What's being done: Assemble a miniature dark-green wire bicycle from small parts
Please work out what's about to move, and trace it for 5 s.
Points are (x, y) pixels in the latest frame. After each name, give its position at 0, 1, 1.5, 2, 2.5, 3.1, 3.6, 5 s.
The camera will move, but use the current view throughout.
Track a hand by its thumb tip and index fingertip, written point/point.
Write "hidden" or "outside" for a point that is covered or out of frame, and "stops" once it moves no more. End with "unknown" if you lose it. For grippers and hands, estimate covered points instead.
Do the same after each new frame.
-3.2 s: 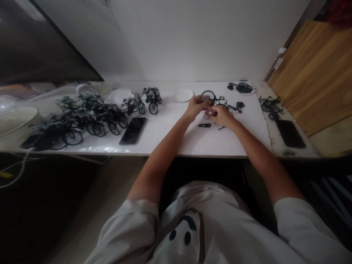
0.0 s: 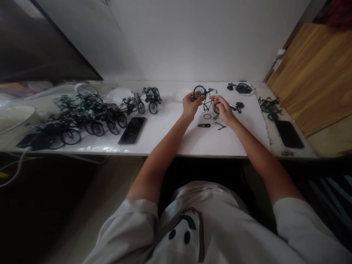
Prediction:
partly assembled dark-green miniature bicycle: (204, 96) (209, 99) (210, 98) (209, 95) (210, 97) (209, 96) (210, 96) (212, 98)
left hand: (204, 96)/(200, 94) (208, 102)/(210, 98) (210, 102)/(210, 98) (207, 100)/(207, 96) (207, 100)/(207, 96) (208, 100)/(206, 98) (210, 100)/(208, 98) (213, 102)/(210, 102)

